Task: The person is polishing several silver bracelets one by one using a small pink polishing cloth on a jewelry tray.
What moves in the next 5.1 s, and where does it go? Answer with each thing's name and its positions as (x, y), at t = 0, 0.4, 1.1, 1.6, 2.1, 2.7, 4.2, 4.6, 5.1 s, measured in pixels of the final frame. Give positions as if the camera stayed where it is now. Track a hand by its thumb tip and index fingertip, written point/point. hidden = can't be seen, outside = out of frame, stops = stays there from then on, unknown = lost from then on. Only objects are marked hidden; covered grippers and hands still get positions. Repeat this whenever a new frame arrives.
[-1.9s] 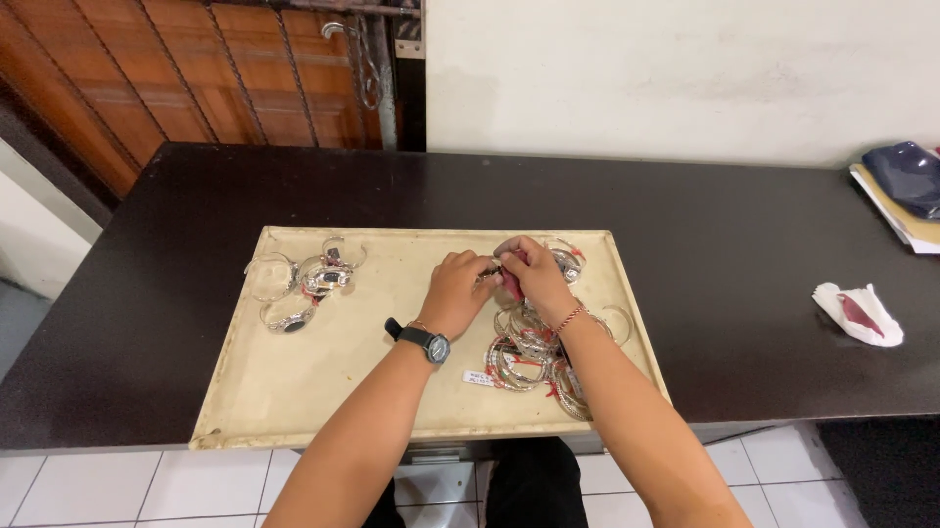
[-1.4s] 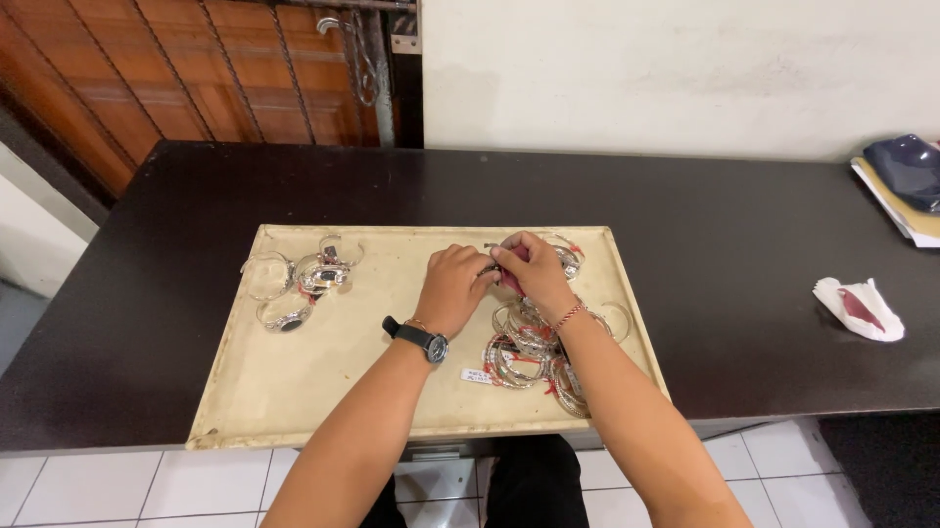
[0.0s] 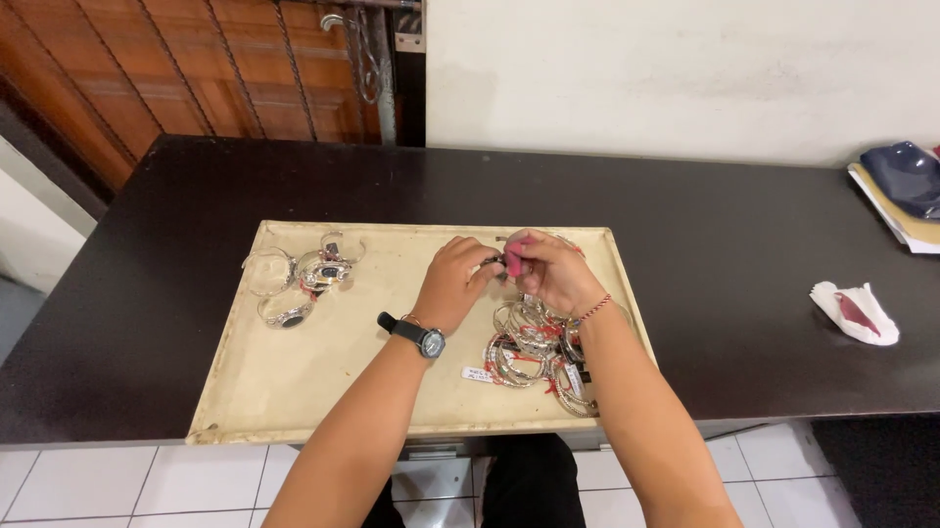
small pink polishing cloth: (514, 258) (516, 248) (506, 255) (491, 267) (487, 275) (486, 275) (486, 255) (483, 267) (483, 273)
silver cuff bracelet with dark stones: (495, 261) (495, 260) (493, 263) (478, 276) (470, 269) (471, 267) (468, 259) (462, 259) hidden
left hand: (502, 261)/(499, 262) (503, 259)/(500, 260) (493, 249)/(496, 251) (472, 248)/(480, 275) (469, 238)/(471, 268) (468, 240)/(470, 268) (459, 231)/(457, 259) (482, 245)/(477, 271) (488, 246)/(486, 266)
right hand: (512, 247)/(507, 244) (511, 242)/(510, 244) (499, 251)/(500, 251) (488, 263)/(488, 272) (485, 273)/(489, 278) (480, 270)/(485, 278) (492, 277)/(479, 267) (485, 264)/(489, 275) (478, 270)/(487, 277)

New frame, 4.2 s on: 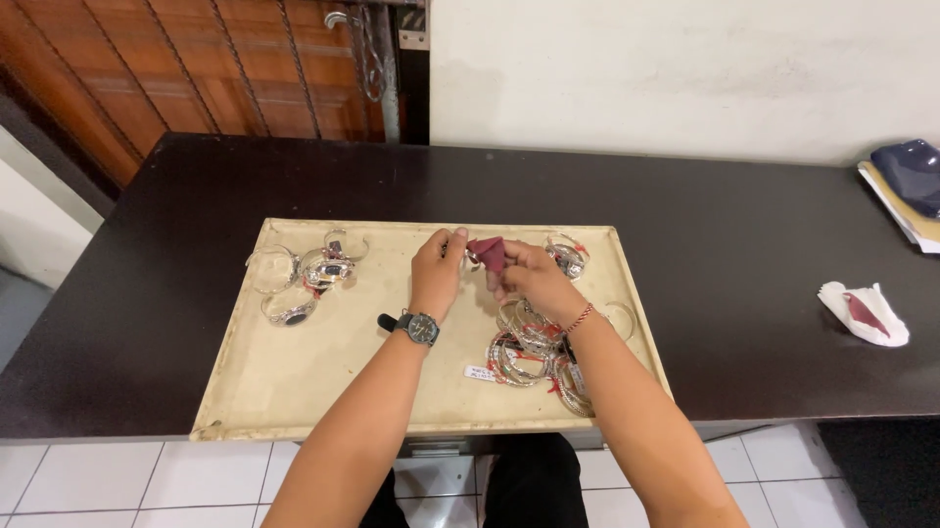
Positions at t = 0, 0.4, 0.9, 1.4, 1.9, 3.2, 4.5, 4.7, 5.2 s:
small pink polishing cloth: (489, 254) (486, 266) (487, 272) (486, 273) (487, 280) (484, 272) (481, 262) stops
left hand: (462, 230)/(461, 258) (486, 244)/(480, 270) (491, 245)/(490, 265) (486, 246)/(486, 265) (491, 249)/(494, 268) (483, 238)/(485, 264) (465, 239)/(480, 252) (479, 244)/(494, 256) (478, 246)/(495, 259)

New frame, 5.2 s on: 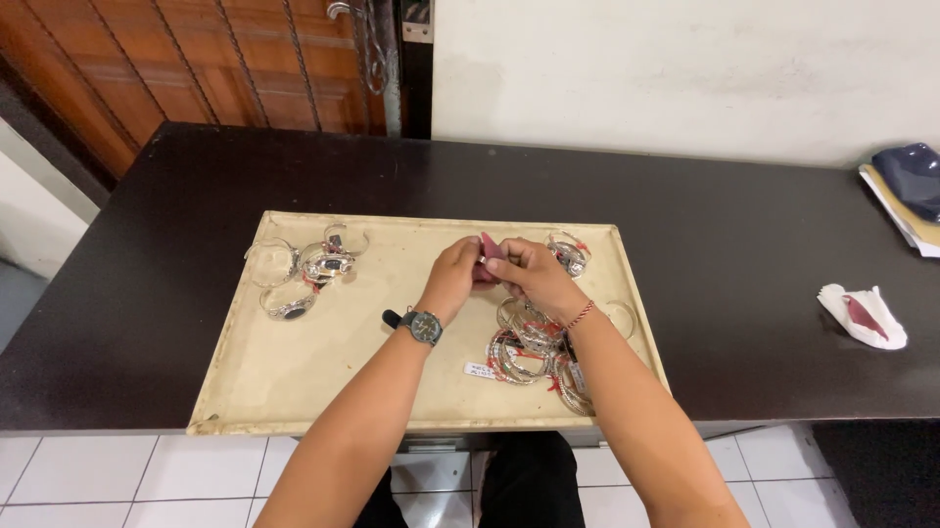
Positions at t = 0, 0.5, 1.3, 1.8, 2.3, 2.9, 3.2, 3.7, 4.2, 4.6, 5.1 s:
left hand: (479, 241)/(496, 254) (472, 238)/(491, 253) (486, 251)/(504, 262) (481, 241)/(490, 261) (478, 241)/(485, 260) (470, 231)/(483, 253) (477, 245)/(481, 255) (489, 244)/(495, 262) (495, 251)/(493, 256) (478, 233)/(485, 245) (481, 236)/(489, 250)
right hand: (487, 264)/(497, 271) (486, 268)/(494, 272) (483, 272)/(497, 281) (486, 264)/(497, 273) (485, 263)/(499, 271) (502, 246)/(495, 260) (488, 279)/(487, 273) (491, 260)/(501, 273) stops

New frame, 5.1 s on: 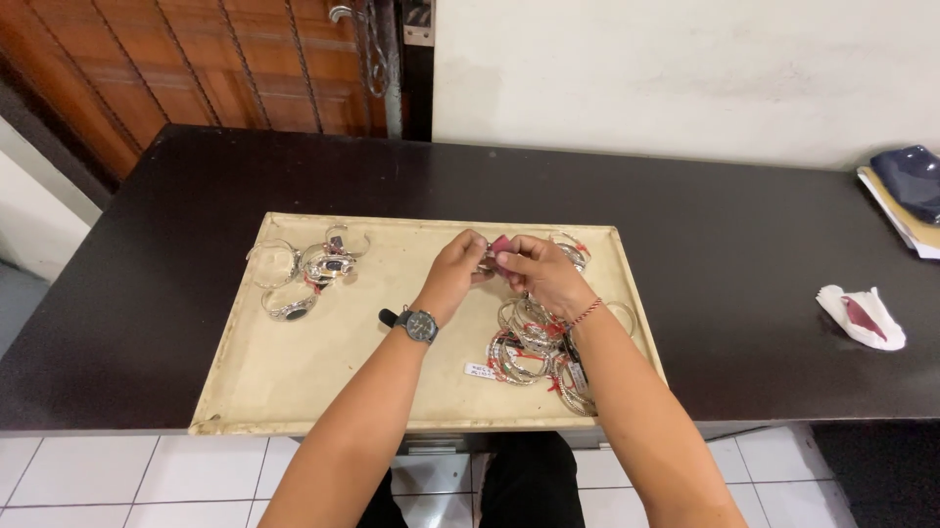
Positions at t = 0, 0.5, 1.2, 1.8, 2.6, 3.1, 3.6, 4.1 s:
left hand: (482, 237)/(489, 252) (483, 241)/(490, 245) (486, 238)/(492, 237) (471, 231)/(484, 232) (489, 245)/(491, 244) (474, 233)/(479, 247) (476, 234)/(478, 238) (478, 232)/(488, 238)
right hand: (494, 257)/(502, 260) (499, 254)/(511, 259) (498, 252)/(501, 256) (500, 251)/(502, 256) (494, 263)/(499, 264) (502, 249)/(502, 229) (508, 249)/(501, 240) (506, 242)/(505, 253)

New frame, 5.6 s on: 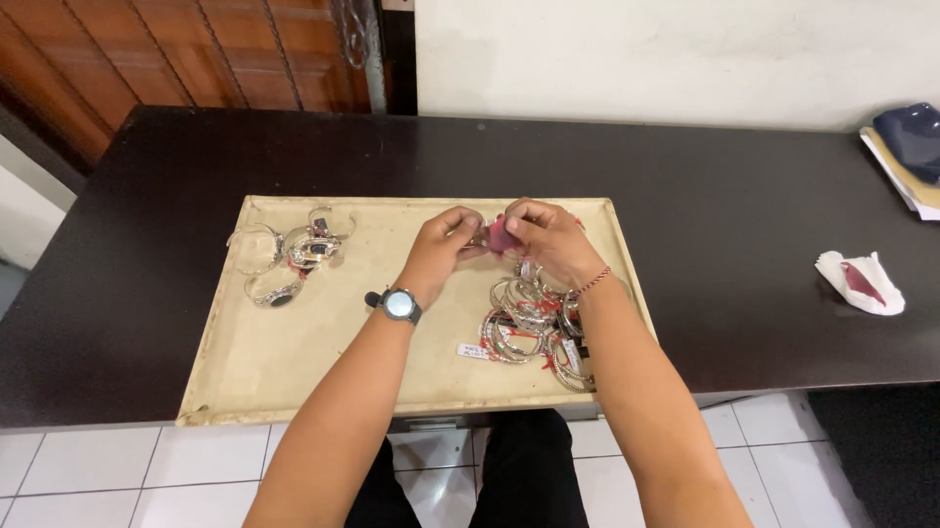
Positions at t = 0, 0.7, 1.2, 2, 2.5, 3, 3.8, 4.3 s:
small pink polishing cloth: (501, 235) (515, 207) (483, 247) (482, 253) (488, 248) (482, 261) (486, 255) (480, 266)
silver cuff bracelet with dark stones: (480, 238) (465, 209) (469, 222) (466, 222) (467, 259) hidden hidden hidden
left hand: (472, 219)/(483, 222) (443, 204)/(459, 202) (471, 213)/(478, 215) (448, 199)/(453, 211) (461, 212)/(482, 245) (463, 216)/(478, 257) (457, 211)/(475, 247) (462, 217)/(464, 261)
right hand: (502, 226)/(508, 234) (518, 205)/(522, 201) (481, 232)/(482, 226) (483, 240)/(483, 244) (481, 233)/(495, 249) (473, 256)/(484, 263) (475, 246)/(482, 256) (479, 254)/(482, 265)

